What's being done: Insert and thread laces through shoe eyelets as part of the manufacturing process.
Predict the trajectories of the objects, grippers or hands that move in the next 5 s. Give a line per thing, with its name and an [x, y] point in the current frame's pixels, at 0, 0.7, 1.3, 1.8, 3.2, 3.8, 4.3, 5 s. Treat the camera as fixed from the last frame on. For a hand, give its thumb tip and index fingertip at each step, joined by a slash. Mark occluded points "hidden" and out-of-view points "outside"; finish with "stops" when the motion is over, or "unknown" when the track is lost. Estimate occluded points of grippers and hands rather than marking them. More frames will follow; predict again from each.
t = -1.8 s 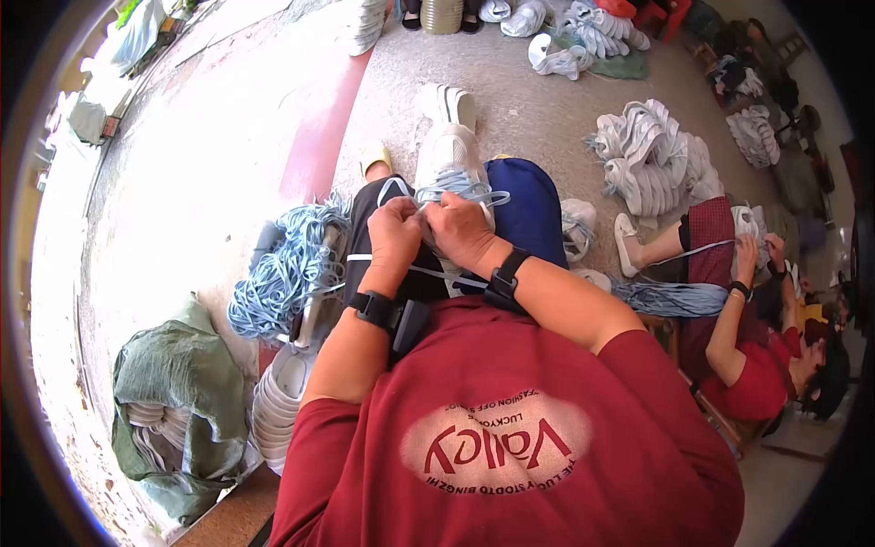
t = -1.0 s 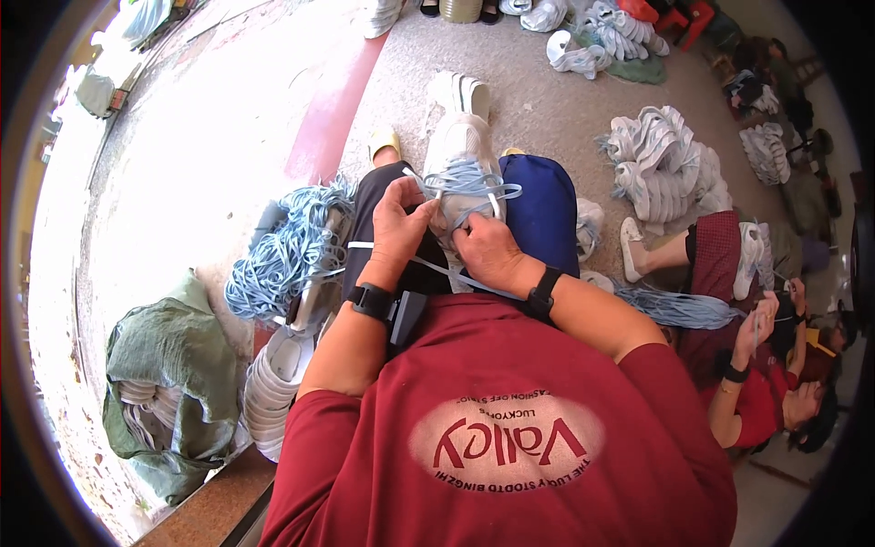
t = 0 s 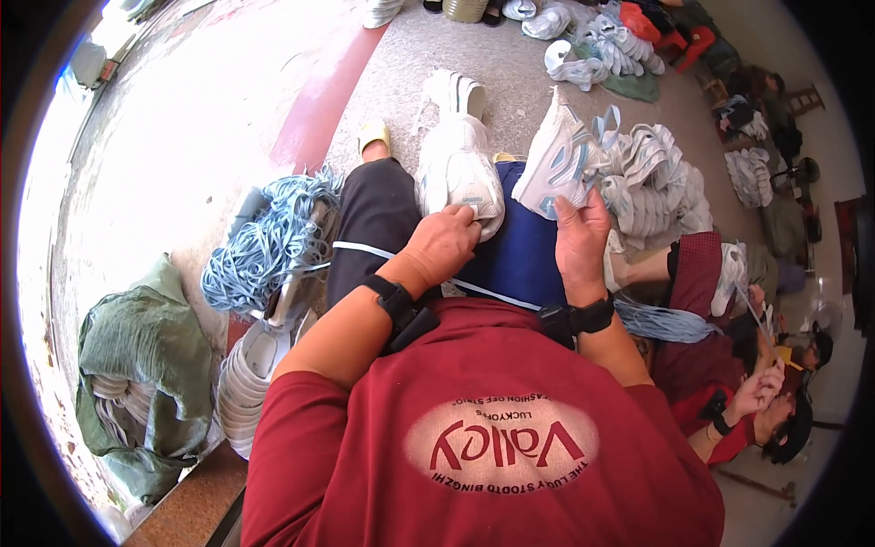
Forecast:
white shoe upper with blue laces: [558, 161] [552, 127] [512, 163] hidden hidden hidden hidden hidden
white shoe upper with blue stripes: [459, 175] [366, 177] [254, 145] [462, 166] [472, 188] [478, 184] [469, 173] [481, 176]
light blue shoelace: [458, 283] [458, 283] [458, 283] [458, 283] [495, 264] [449, 210] [476, 223] [492, 243]
left hand: [471, 246]/[468, 238] [297, 223]/[302, 190] [203, 210]/[224, 186] [422, 193]/[406, 200] [503, 275]/[489, 280] [280, 213]/[263, 205] [485, 233]/[480, 215] [482, 247]/[473, 238]
right hand: [559, 198]/[565, 175] [553, 175]/[560, 146] [547, 227]/[553, 212] [481, 210]/[479, 212] [495, 263]/[491, 268] [548, 204]/[544, 206] [476, 224]/[478, 229] [478, 248]/[477, 251]

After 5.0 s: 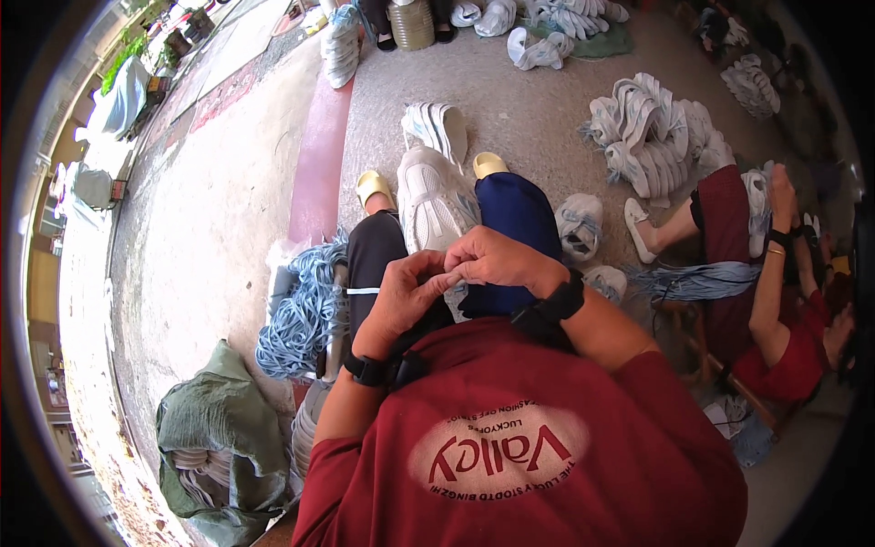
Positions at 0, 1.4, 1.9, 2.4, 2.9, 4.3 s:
light blue shoelace: [451, 276] [455, 272] [460, 273] [447, 258] [441, 255] [431, 208]
left hand: [457, 277]/[451, 270] [458, 280]/[452, 270] [454, 285]/[451, 284] [431, 268]/[427, 268] [453, 256]/[441, 235] [414, 216]/[412, 218]
right hand: [456, 279]/[456, 281] [462, 276]/[465, 277] [469, 267]/[472, 268] [476, 251]/[479, 252] [452, 260]/[460, 257] [439, 207]/[454, 200]

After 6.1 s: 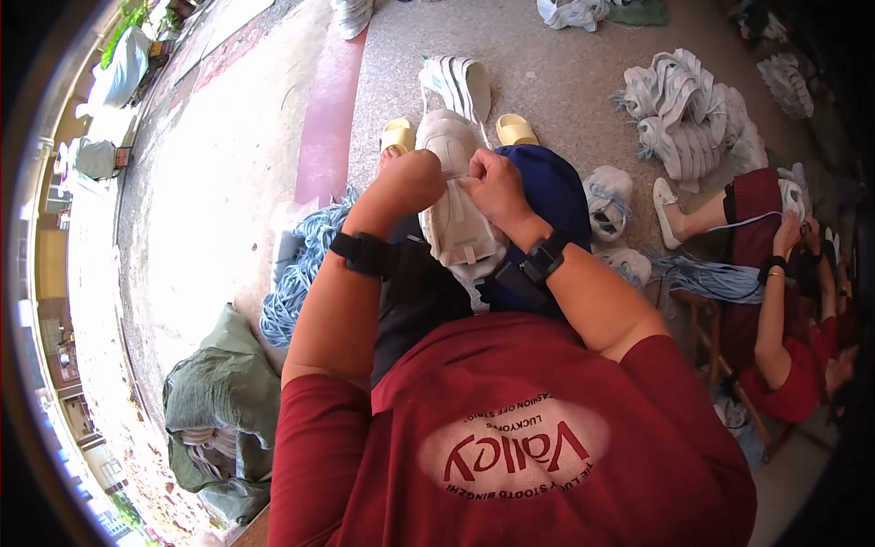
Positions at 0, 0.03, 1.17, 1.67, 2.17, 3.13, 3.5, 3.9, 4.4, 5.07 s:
light blue shoelace: [454, 181] [454, 181] [453, 177] [453, 178] [458, 180] [449, 175] [420, 189] [430, 185] [442, 171] [452, 165]
left hand: [429, 187]/[422, 185] [432, 184]/[424, 182] [444, 175]/[438, 177] [443, 185]/[440, 184] [429, 198]/[425, 191] [264, 338]/[266, 339] [228, 350]/[229, 351] [217, 389]/[220, 391] [234, 383]/[238, 385] [239, 371]/[243, 375]
right hand: [458, 180]/[476, 178] [459, 179]/[477, 177] [473, 190]/[460, 174] [470, 187]/[462, 175] [493, 170]/[495, 173] [709, 342]/[709, 337] [667, 307]/[664, 312] [482, 190]/[459, 186] [499, 187]/[504, 184] [660, 320]/[654, 331]

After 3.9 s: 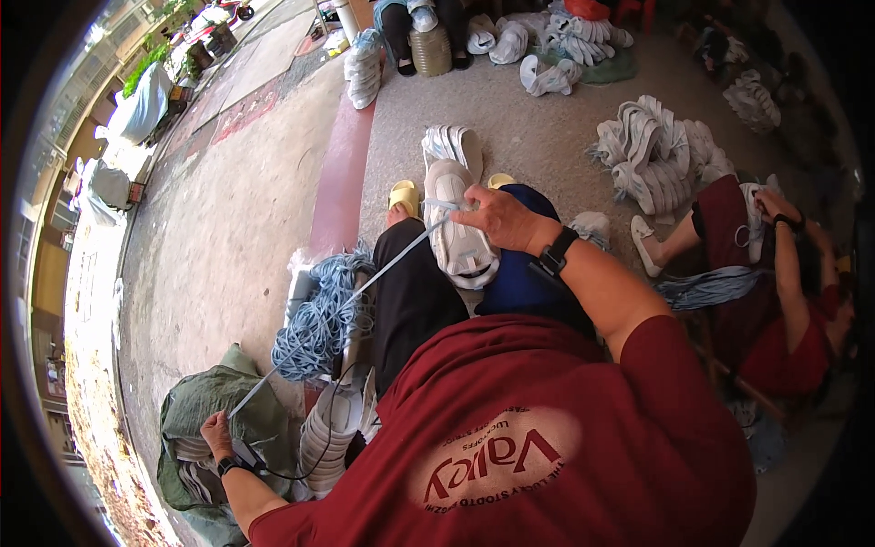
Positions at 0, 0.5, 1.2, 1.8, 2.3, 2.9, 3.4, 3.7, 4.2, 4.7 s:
light blue shoelace: [437, 223] [447, 213] [455, 210] [451, 220] [447, 220] [452, 210] [455, 215] [454, 215] [444, 216] [445, 219]
left hand: [222, 407]/[224, 410] [240, 405]/[243, 408] [246, 394]/[249, 399] [259, 400]/[263, 404] [259, 454]/[263, 456] [318, 382]/[318, 377] [362, 357]/[366, 355] [296, 422]/[300, 421] [302, 466]/[303, 468] [301, 486]/[302, 489]
right hand: [479, 219]/[461, 216] [493, 220]/[497, 219] [649, 336]/[645, 348] [592, 227]/[594, 237] [584, 233]/[585, 241] [637, 328]/[636, 337] [543, 296]/[543, 299] [492, 228]/[493, 229] [466, 205]/[475, 208] [465, 201]/[477, 202]

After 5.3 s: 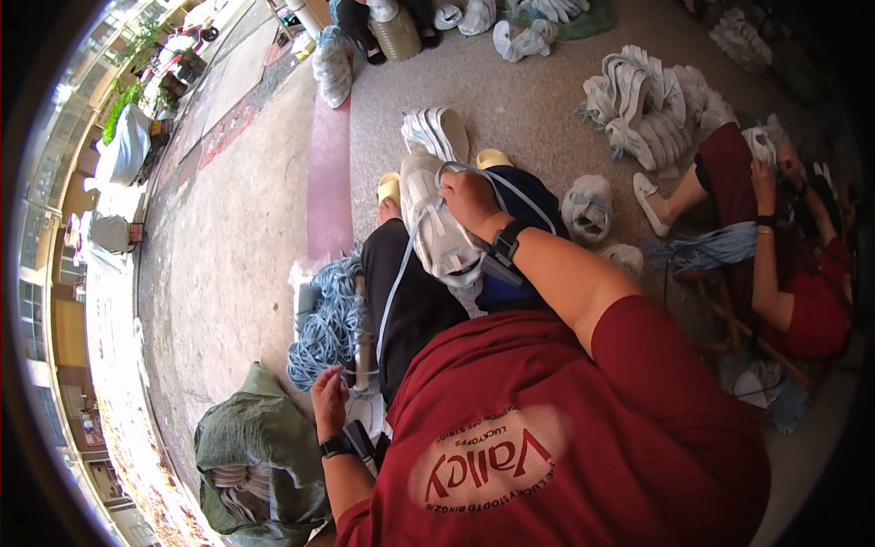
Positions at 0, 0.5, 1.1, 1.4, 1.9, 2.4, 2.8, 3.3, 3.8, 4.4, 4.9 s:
light blue shoelace: [429, 206] [431, 204] [443, 199] [445, 191] [422, 215] [424, 217] [426, 211] [417, 213] [421, 199] stops
left hand: [340, 375]/[344, 370] [441, 223]/[443, 217] [436, 216]/[440, 214] [445, 213]/[441, 213] [428, 262]/[425, 262] [364, 282]/[368, 281] [350, 310]/[350, 309] [413, 234]/[413, 239] [415, 198]/[411, 202] [419, 207]/[415, 207] [424, 216]/[419, 218]
right hand: [438, 193]/[448, 191] [448, 208]/[449, 201] [453, 204]/[451, 203] [451, 203]/[449, 202] [450, 234]/[446, 233] [435, 229]/[445, 227] [436, 215]/[438, 214] [430, 200]/[431, 199] [431, 199]/[431, 200] [431, 193]/[433, 197] [424, 208]/[429, 208]

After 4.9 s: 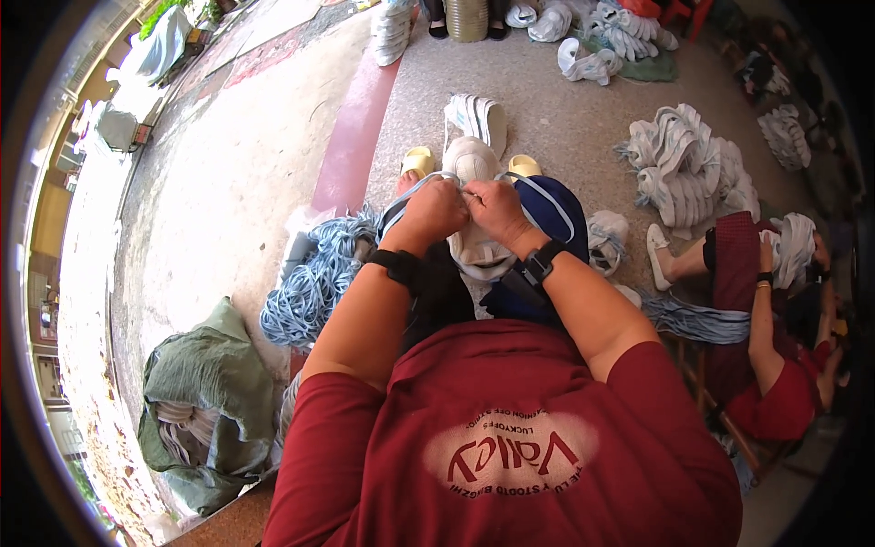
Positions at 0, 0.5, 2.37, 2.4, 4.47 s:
light blue shoelace: [462, 186] [465, 202] [494, 208] [493, 208] [352, 109]
left hand: [460, 200]/[453, 200] [447, 208]/[450, 199] [495, 224]/[498, 244] [497, 223]/[500, 246] [463, 223]/[451, 247]
right hand: [465, 193]/[469, 194] [466, 210]/[471, 204] [517, 211]/[498, 209] [517, 210]/[497, 208] [144, 145]/[163, 104]

